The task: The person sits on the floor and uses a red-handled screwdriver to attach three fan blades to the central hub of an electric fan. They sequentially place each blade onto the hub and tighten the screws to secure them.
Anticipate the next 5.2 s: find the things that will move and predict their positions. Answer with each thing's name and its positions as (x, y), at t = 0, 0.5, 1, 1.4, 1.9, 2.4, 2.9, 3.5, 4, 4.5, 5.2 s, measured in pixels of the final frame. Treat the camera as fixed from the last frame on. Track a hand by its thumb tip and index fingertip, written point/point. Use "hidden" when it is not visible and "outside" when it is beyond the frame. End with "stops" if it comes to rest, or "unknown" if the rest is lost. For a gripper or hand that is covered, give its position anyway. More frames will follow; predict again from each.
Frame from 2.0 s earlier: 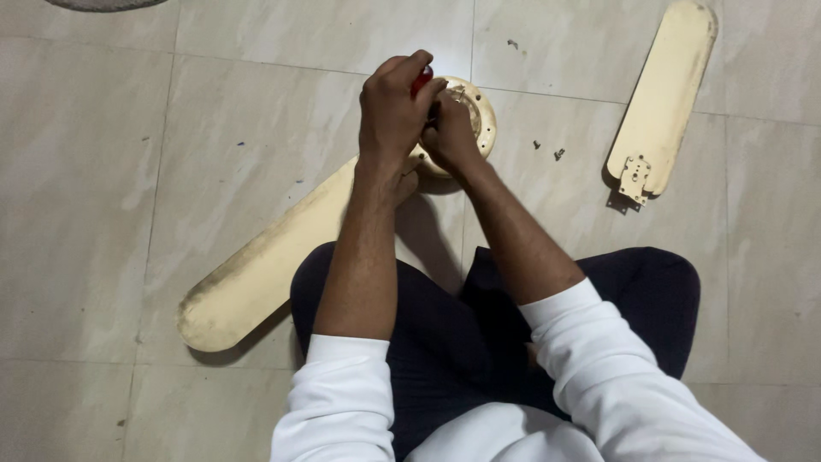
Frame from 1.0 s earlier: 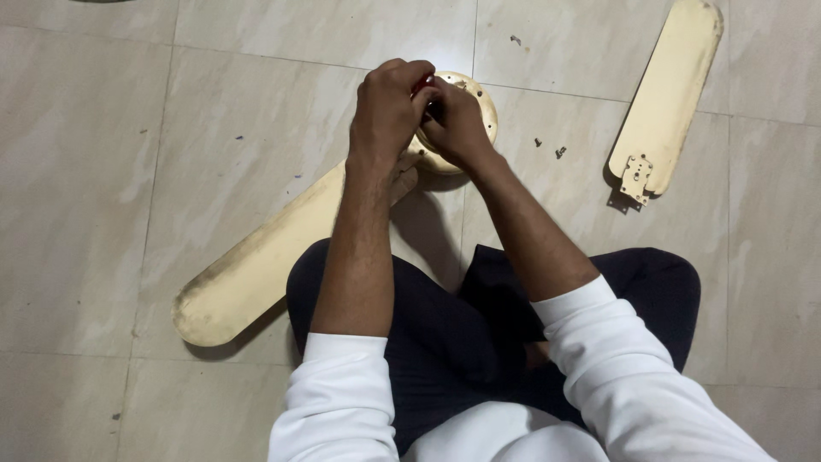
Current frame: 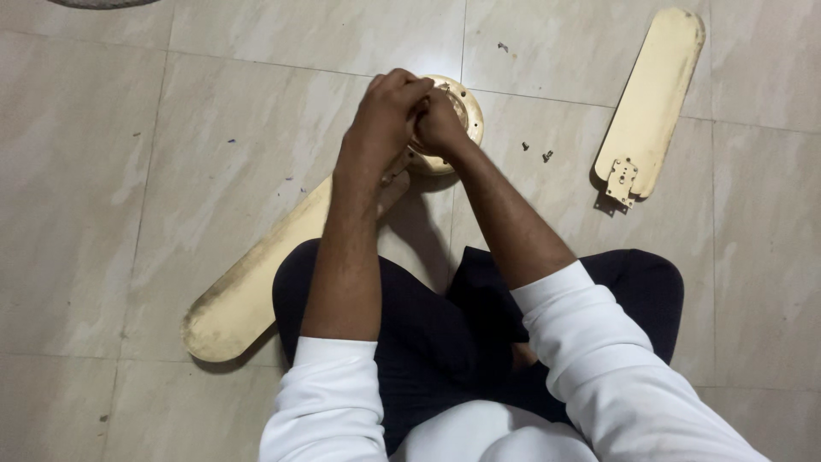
red-handled screwdriver: (413, 108) (414, 101) (410, 103) (420, 97) (412, 105) (407, 105) (421, 107) (409, 105) (409, 98) (417, 106) (384, 85)
left hand: (427, 108)/(434, 84) (436, 99)/(431, 66) (438, 110)/(418, 68) (430, 106)/(402, 78) (441, 105)/(408, 85) (436, 105)/(403, 88) (436, 116)/(423, 74) (431, 107)/(405, 86) (431, 106)/(404, 82) (439, 111)/(416, 94) (410, 55)/(379, 86)
right hand: (405, 119)/(403, 107) (409, 124)/(419, 89) (408, 123)/(418, 82) (405, 125)/(417, 93) (403, 125)/(411, 101) (398, 130)/(405, 102) (404, 135)/(406, 113) (405, 142)/(410, 121) (405, 138)/(409, 119) (408, 141)/(406, 127) (396, 150)/(392, 140)

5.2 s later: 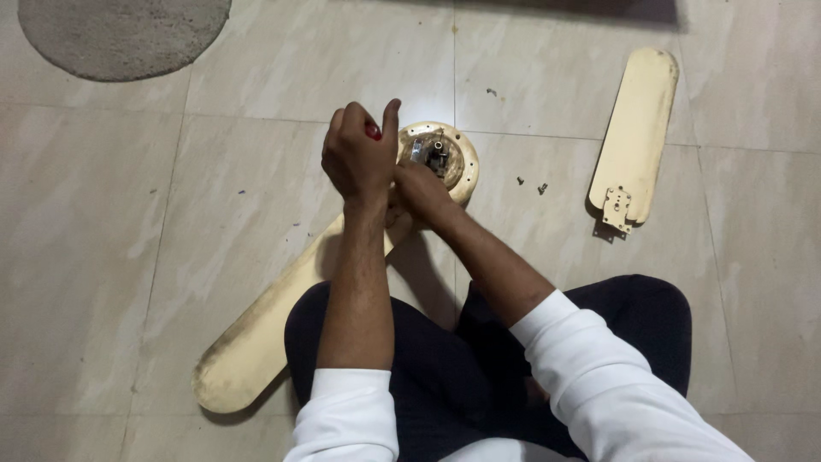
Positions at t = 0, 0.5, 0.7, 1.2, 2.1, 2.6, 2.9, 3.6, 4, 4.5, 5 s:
red-handled screwdriver: (375, 133) (423, 182) (433, 215) (426, 247) (403, 159) (420, 131) (430, 135) (427, 140) (425, 144) (430, 163) (413, 151)
left hand: (396, 105)/(370, 135) (417, 125)/(402, 160) (439, 151)/(430, 174) (461, 202)/(447, 192) (398, 123)/(406, 104) (432, 127)/(432, 111) (435, 139)/(439, 121) (439, 149)/(437, 124) (443, 156)/(431, 135) (420, 153)/(447, 129) (426, 142)/(403, 147)
right hand: (392, 188)/(388, 179) (492, 185)/(493, 177) (509, 192)/(513, 187) (486, 189)/(489, 183) (429, 198)/(428, 177) (415, 168)/(414, 161) (410, 177)/(417, 166) (416, 178)/(417, 173) (419, 177)/(416, 175) (419, 175)/(419, 154) (404, 170)/(414, 151)

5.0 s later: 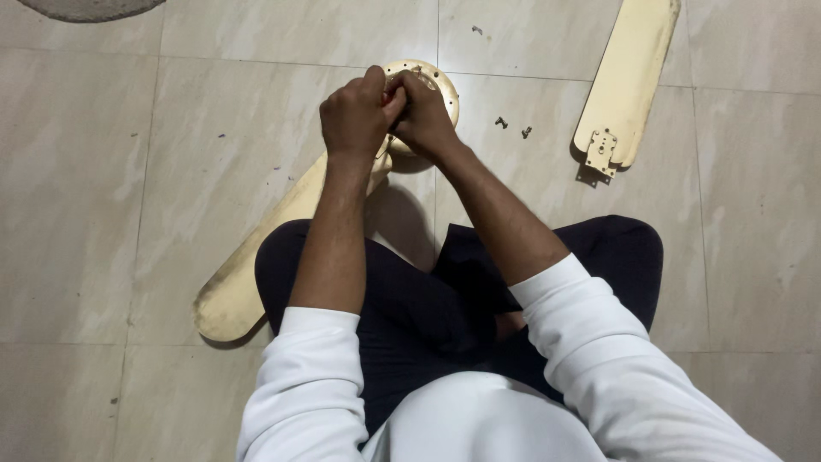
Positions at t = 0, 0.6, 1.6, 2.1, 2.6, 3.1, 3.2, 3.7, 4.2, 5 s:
red-handled screwdriver: (389, 96) (397, 110) (400, 94) (398, 96) (400, 95) (400, 92) (399, 96) (397, 103) (399, 97) (392, 98)
left hand: (401, 86)/(377, 91) (414, 87)/(397, 95) (416, 100)/(418, 71) (423, 104)/(410, 69) (423, 94)/(410, 58) (423, 87)/(400, 61) (416, 102)/(419, 72) (413, 104)/(427, 72) (411, 101)/(415, 69) (409, 89)/(397, 67)
right hand: (380, 118)/(390, 96) (384, 133)/(387, 110) (392, 117)/(400, 86) (396, 115)/(402, 93) (393, 115)/(398, 82) (399, 121)/(398, 100) (396, 117)/(402, 84) (395, 121)/(402, 84) (396, 123)/(398, 99) (398, 127)/(398, 108)

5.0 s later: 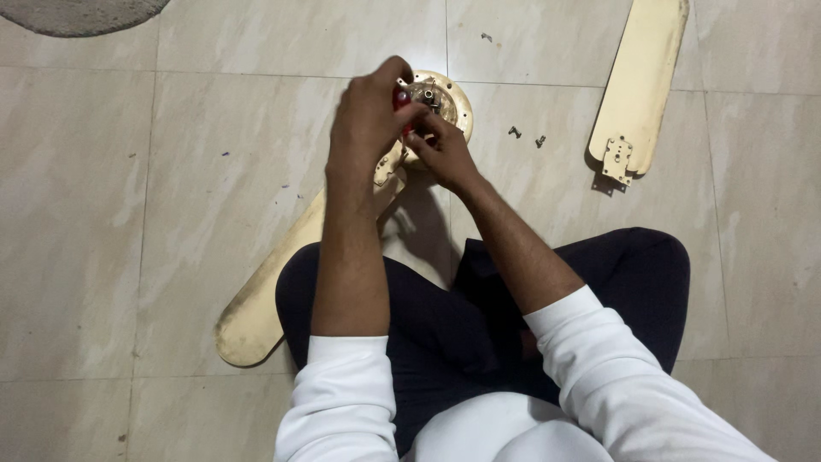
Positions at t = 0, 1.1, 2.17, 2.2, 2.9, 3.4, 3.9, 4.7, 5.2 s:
red-handled screwdriver: (404, 113) (381, 108) (380, 112) (380, 111) (399, 121) (441, 166) (436, 168) (440, 166) (441, 160)
bunch of small dark screws: (527, 137) (527, 137) (527, 137) (527, 137) (527, 137) (527, 137) (528, 123) (500, 119) (475, 97)
left hand: (424, 104)/(411, 82) (383, 58)/(358, 89) (371, 56)/(355, 85) (371, 56)/(354, 85) (400, 62)/(375, 98) (444, 84)/(433, 127) (444, 88)/(429, 131) (448, 85)/(430, 129) (445, 79)/(435, 123)
right hand: (408, 140)/(408, 121) (400, 153)/(401, 149) (400, 159)/(404, 153) (399, 158)/(404, 152) (463, 163)/(468, 157) (510, 143)/(514, 137) (535, 122)/(550, 114) (501, 122)/(501, 120) (471, 110)/(477, 99)

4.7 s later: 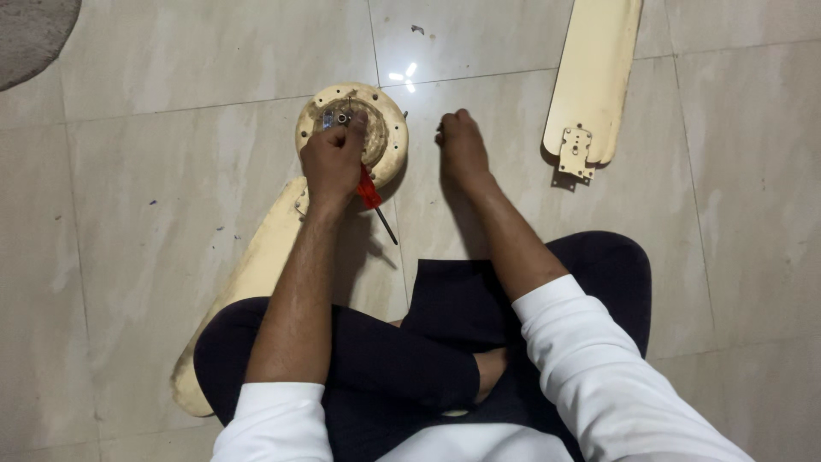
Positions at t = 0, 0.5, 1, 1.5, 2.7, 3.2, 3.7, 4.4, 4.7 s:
red-handled screwdriver: (371, 195) (371, 190) (368, 185) (319, 207) (417, 230) (446, 255) (538, 252) (550, 197) (543, 196)
cream fan blade: (250, 285) (250, 285) (250, 285) (250, 292) (349, 73) (416, 97) (574, 89) (593, 68) (585, 69)
bunch of small dark screws: (440, 132) (410, 114) (418, 124) (427, 133) (483, 137) stops
left hand: (363, 114)/(357, 159) (359, 109)/(360, 153) (359, 108)/(359, 154) (320, 130)/(315, 155) (426, 157)/(384, 156) (467, 191)/(464, 180) (584, 178)/(574, 164) (594, 141)/(583, 137) (586, 142)/(565, 139)
right hand: (444, 134)/(443, 132) (409, 127)/(413, 115) (402, 122)/(407, 110) (431, 147)/(434, 127) (464, 176)/(448, 161) (527, 172)/(492, 183) (632, 164)/(609, 152) (622, 137)/(627, 129) (605, 150)/(627, 147)

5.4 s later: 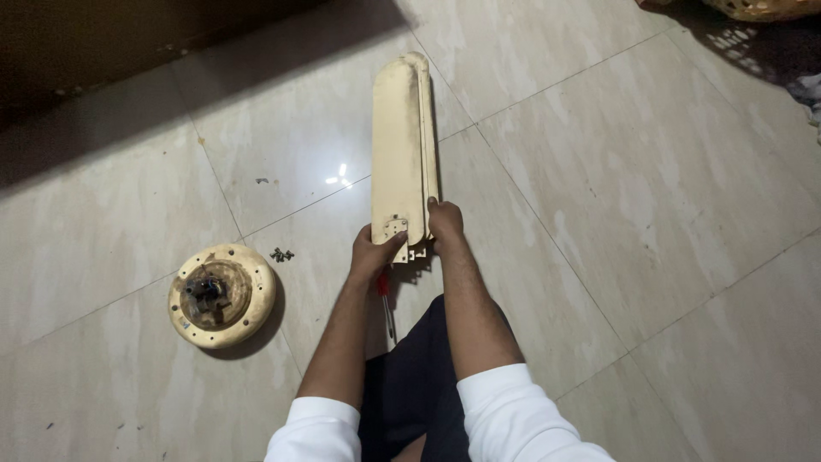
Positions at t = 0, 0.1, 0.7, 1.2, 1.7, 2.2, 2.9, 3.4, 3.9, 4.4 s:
red-handled screwdriver: (382, 287) (382, 287) (374, 296) (355, 322) (290, 364) (302, 372) (260, 372) (264, 370) hidden hidden
round cream fan hub: (222, 296) (222, 296) (222, 296) (222, 296) (247, 282) (236, 283) (233, 293) (246, 288) (287, 304) (297, 311)
cream fan blade: (398, 154) (391, 153) (373, 154) (405, 141) stops
cream fan blade: (430, 144) (429, 142) (419, 122) (378, 165) (356, 193) (361, 200) (345, 199) (339, 197) (331, 174) (296, 167)
left hand: (404, 234)/(388, 225) (399, 232)/(387, 228) (391, 236)/(377, 232) (375, 259)/(366, 249) (260, 303)/(269, 300) (280, 313)/(271, 311) (250, 311)/(180, 313) (272, 312)/(216, 293) (304, 344)/(267, 310) (301, 353)/(265, 320)
right hand: (430, 195)/(425, 206) (435, 196)/(432, 202) (445, 192)/(440, 199) (410, 216)/(402, 220) (383, 254)/(384, 252) (380, 258)/(380, 257) (364, 261)/(367, 255) (355, 260)/(360, 253) (347, 233)/(349, 227) (303, 223)/(311, 215)

